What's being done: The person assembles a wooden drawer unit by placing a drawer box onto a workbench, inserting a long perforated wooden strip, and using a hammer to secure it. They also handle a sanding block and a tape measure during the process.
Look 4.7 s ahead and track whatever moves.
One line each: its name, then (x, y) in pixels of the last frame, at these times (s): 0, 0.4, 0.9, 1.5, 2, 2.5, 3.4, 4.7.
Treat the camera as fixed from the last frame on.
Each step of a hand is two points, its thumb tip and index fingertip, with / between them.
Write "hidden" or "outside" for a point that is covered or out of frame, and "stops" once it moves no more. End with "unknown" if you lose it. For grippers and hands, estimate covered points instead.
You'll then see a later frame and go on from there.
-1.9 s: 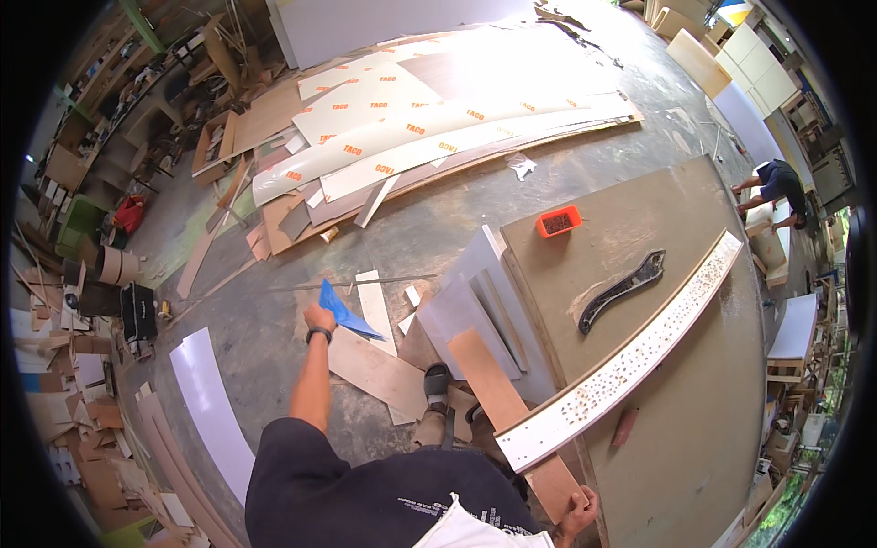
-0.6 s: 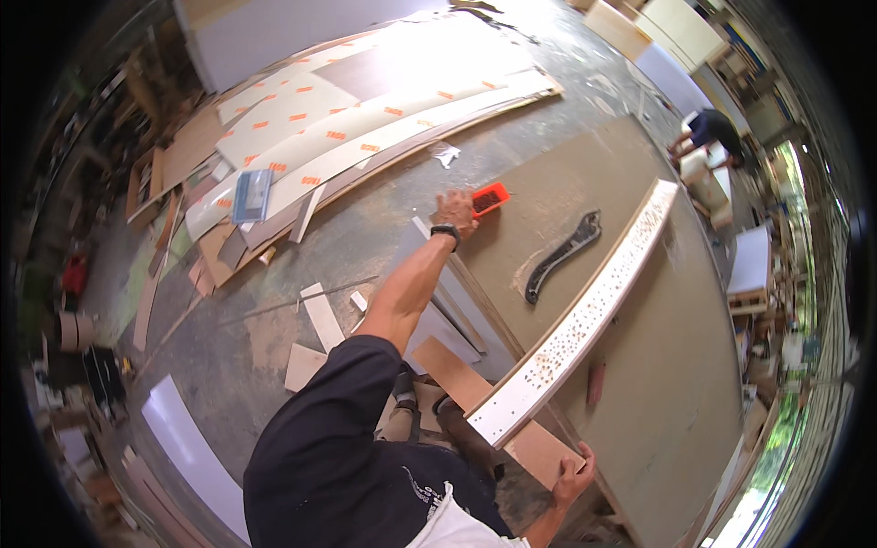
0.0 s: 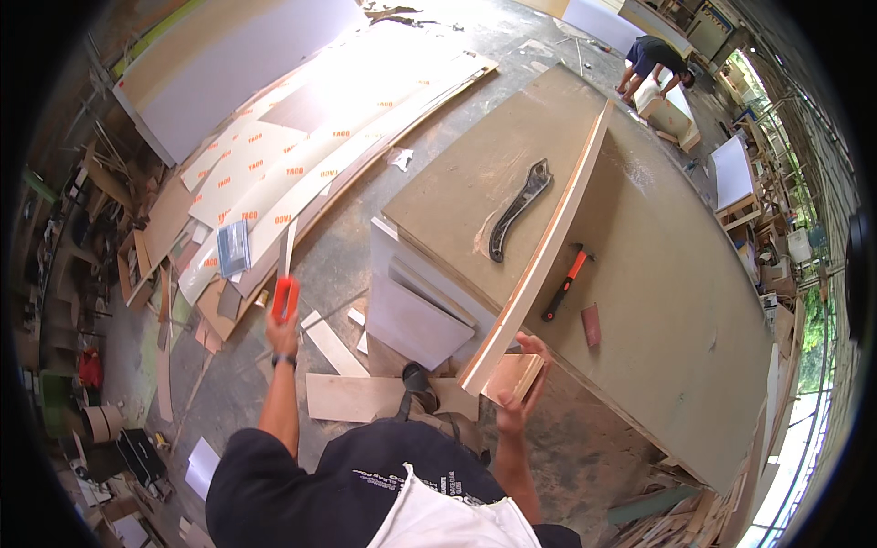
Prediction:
small orange nail box: (285, 299) (242, 402) (215, 349) (236, 289) (239, 278) stops
black push stick: (519, 207) (519, 207) (519, 207) (519, 207) (519, 207) (519, 207) (378, 205) (315, 400)
T-shaped perforated wooden strip: (548, 249) (549, 260) (564, 228) (569, 241) (574, 253) (518, 230) (503, 219) (534, 226)
left hand: (293, 314)/(278, 309) (255, 405)/(243, 408) (228, 353)/(217, 361) (247, 292)/(242, 300) (261, 280)/(250, 280) (422, 190)/(425, 182) (345, 252)/(341, 251) (318, 437)/(314, 435)
right hand: (502, 388)/(538, 339) (511, 376)/(547, 349) (536, 364)/(555, 353) (419, 285)/(441, 284) (483, 377)/(505, 380) (425, 380)/(454, 375) (433, 317)/(469, 298) (505, 364)/(499, 353)

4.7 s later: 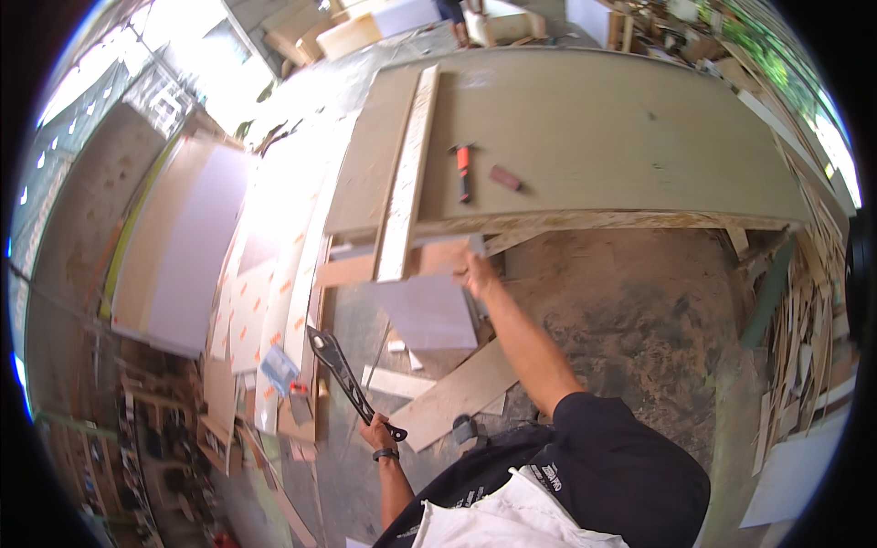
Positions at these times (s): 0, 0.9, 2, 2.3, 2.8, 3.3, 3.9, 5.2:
black push stick: (351, 384) (742, 263) (770, 245) (769, 238) (768, 239) (768, 239) (763, 239) hidden
T-shaped perforated wooden strip: (410, 171) (449, 126) stops
left hand: (380, 422)/(377, 422) (729, 260)/(726, 260) (709, 265)/(701, 267) (717, 274)/(709, 279) (720, 278)/(713, 284) (720, 276)/(713, 282) (724, 270)/(716, 275) (613, 364)/(610, 365)
right hand: (452, 253)/(450, 255) (733, 271)/(738, 253) (770, 241)/(772, 236) (770, 235)/(772, 231) (768, 237)/(771, 234) (768, 236)/(771, 233) (762, 242)/(767, 238) (645, 238)/(644, 240)

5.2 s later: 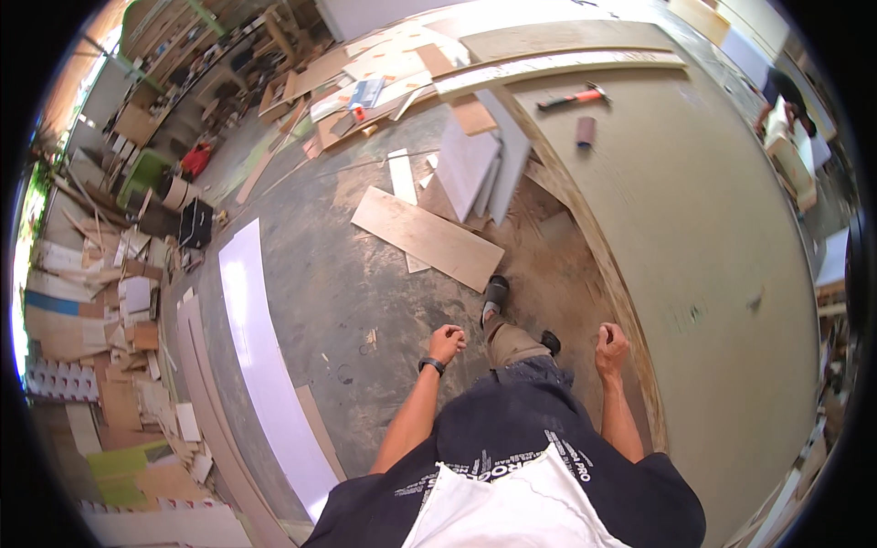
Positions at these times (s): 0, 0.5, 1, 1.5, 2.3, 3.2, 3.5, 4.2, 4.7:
T-shaped perforated wooden strip: (562, 63) (562, 63) (562, 63) (562, 63) (562, 63) (562, 63) (573, 79) (574, 75) (562, 72)
wide plywood board: (426, 237) (426, 237) (416, 229) (396, 216) (412, 147) outside stops
orange and black claw hammer: (575, 97) (575, 97) (575, 97) (575, 97) (575, 97) (575, 97) (575, 97) (578, 103) (540, 81)
left hand: (458, 332)/(459, 331) (403, 314)/(403, 317) (393, 302)/(381, 302) (399, 298)/(387, 300) (397, 291)/(388, 293) (412, 159)/(403, 128) (453, 115)/(466, 90) (457, 117)/(457, 115) (449, 115)/(446, 116)
right hand: (603, 330)/(601, 331) (494, 249)/(501, 251) (480, 252)/(492, 239) (460, 237)/(470, 239) (472, 201)/(479, 203) (544, 203)/(555, 198) (548, 128)/(560, 132) (560, 105)/(553, 114) (539, 84)/(526, 86)

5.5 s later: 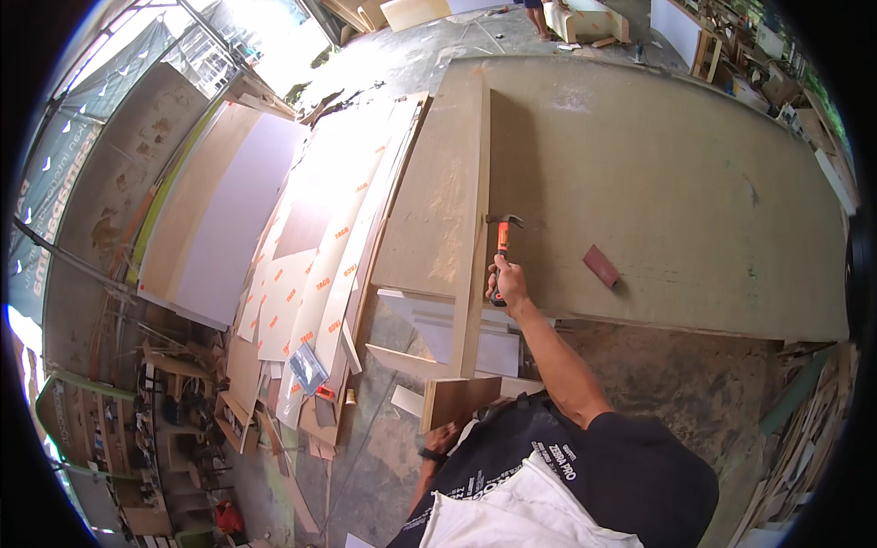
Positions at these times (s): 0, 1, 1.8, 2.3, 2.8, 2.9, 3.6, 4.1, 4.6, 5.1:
T-shaped perforated wooden strip: (477, 226) (455, 265) (439, 253) (423, 214) (448, 197) (448, 189) (448, 186) (449, 174) stops
orange and black claw hammer: (502, 249) (489, 216) (477, 258) (493, 297) (562, 299) (573, 300) (591, 285) (660, 288) (659, 280) (665, 281)
reddish sanding block: (602, 266) (602, 266) (602, 266) (602, 266) (602, 266) (602, 266) (602, 266) (606, 274) (412, 240) (399, 252)
left hand: (461, 424)/(454, 422) (410, 516)/(405, 515) (408, 452)/(400, 446) (413, 361)/(394, 338) (438, 329)/(439, 292) (433, 318)/(435, 282) (442, 329)/(434, 279) (618, 291)/(608, 252) (422, 226)/(411, 248) (402, 245)/(374, 267)
right hand: (499, 254)/(492, 270) (485, 217)/(479, 226) (470, 267)/(475, 284) (504, 308)/(507, 325) (569, 313)/(562, 328) (579, 317)/(570, 331) (591, 311)/(589, 316) (660, 309)/(666, 316) (665, 312)/(672, 308) (670, 315)/(680, 307)

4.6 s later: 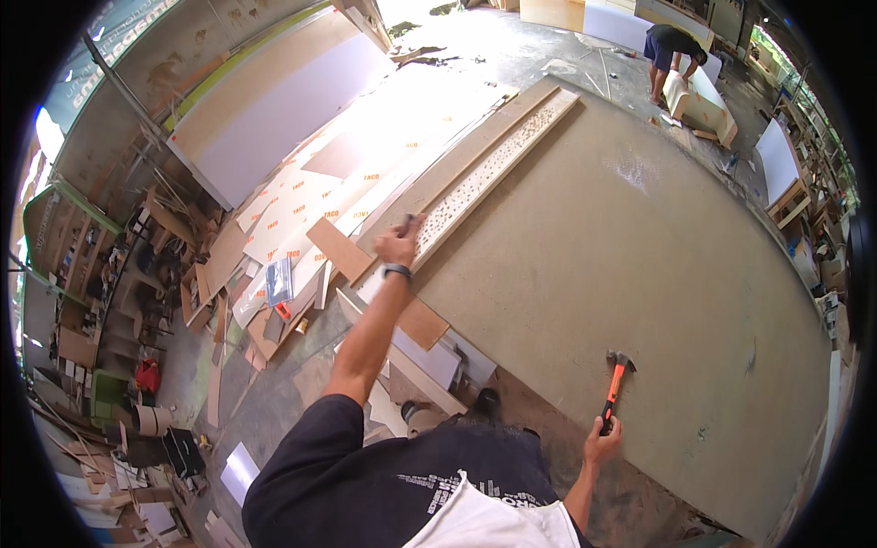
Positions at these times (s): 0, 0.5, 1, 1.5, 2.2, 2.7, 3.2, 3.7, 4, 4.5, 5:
orange and black claw hammer: (612, 388) (617, 393) (623, 406) stops
tape measure with yellow blade: hidden hidden (541, 456) (573, 497) outside (703, 513) (748, 482) (748, 435) (736, 396) (762, 393) (754, 390)
left hand: (422, 218)/(405, 232) (400, 224)/(369, 230) (413, 320)/(400, 314) (401, 470)/(400, 468) (706, 501)/(708, 494) (702, 511)/(703, 502) (689, 398)/(685, 384) (647, 316)/(646, 321) (658, 312)/(658, 314) (611, 261)/(611, 263) (615, 257)/(613, 258)
right hand: (601, 418)/(611, 418) (602, 426)/(615, 424) (553, 458)/(549, 458) (575, 493)/(574, 493) outside (700, 516)/(708, 504) (735, 477)/(738, 473) (742, 435)/(742, 432) (735, 397)/(735, 392) (756, 394)/(757, 389) (750, 388)/(754, 383)

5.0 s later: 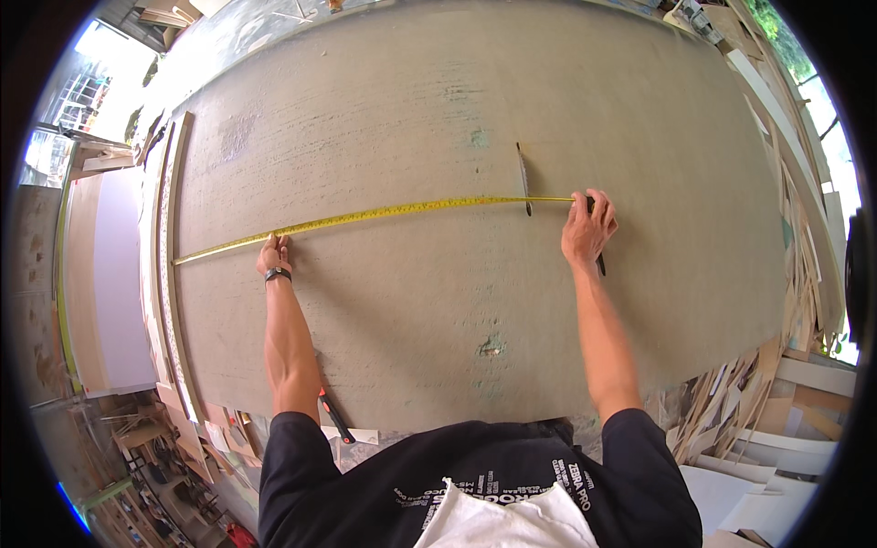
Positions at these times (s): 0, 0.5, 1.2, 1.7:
left hand: (272, 234)/(273, 234) (267, 238)/(267, 239) (203, 365)/(202, 369) (188, 359)/(177, 369)

